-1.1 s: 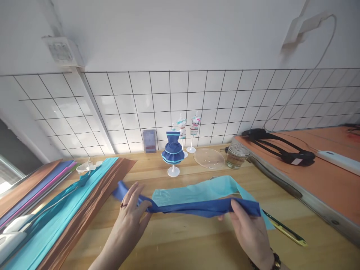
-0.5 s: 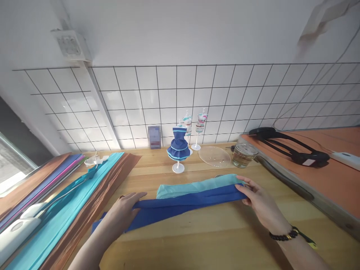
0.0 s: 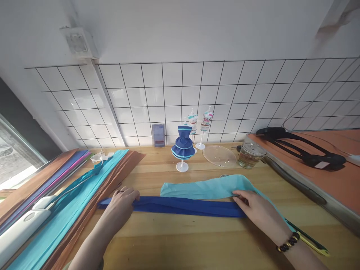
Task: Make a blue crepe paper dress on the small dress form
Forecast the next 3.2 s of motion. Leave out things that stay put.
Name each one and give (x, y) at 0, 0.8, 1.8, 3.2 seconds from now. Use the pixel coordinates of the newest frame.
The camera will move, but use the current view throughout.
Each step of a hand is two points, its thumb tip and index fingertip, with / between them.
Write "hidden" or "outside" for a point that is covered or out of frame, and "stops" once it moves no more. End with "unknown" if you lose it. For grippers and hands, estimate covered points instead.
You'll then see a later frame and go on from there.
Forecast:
left hand: (126, 206)/(136, 204) (130, 206)/(137, 205) (126, 202)/(133, 201) (126, 214)/(131, 213)
right hand: (234, 196)/(231, 194) (215, 212)/(214, 217) (219, 213)/(212, 204) (211, 230)/(205, 217)

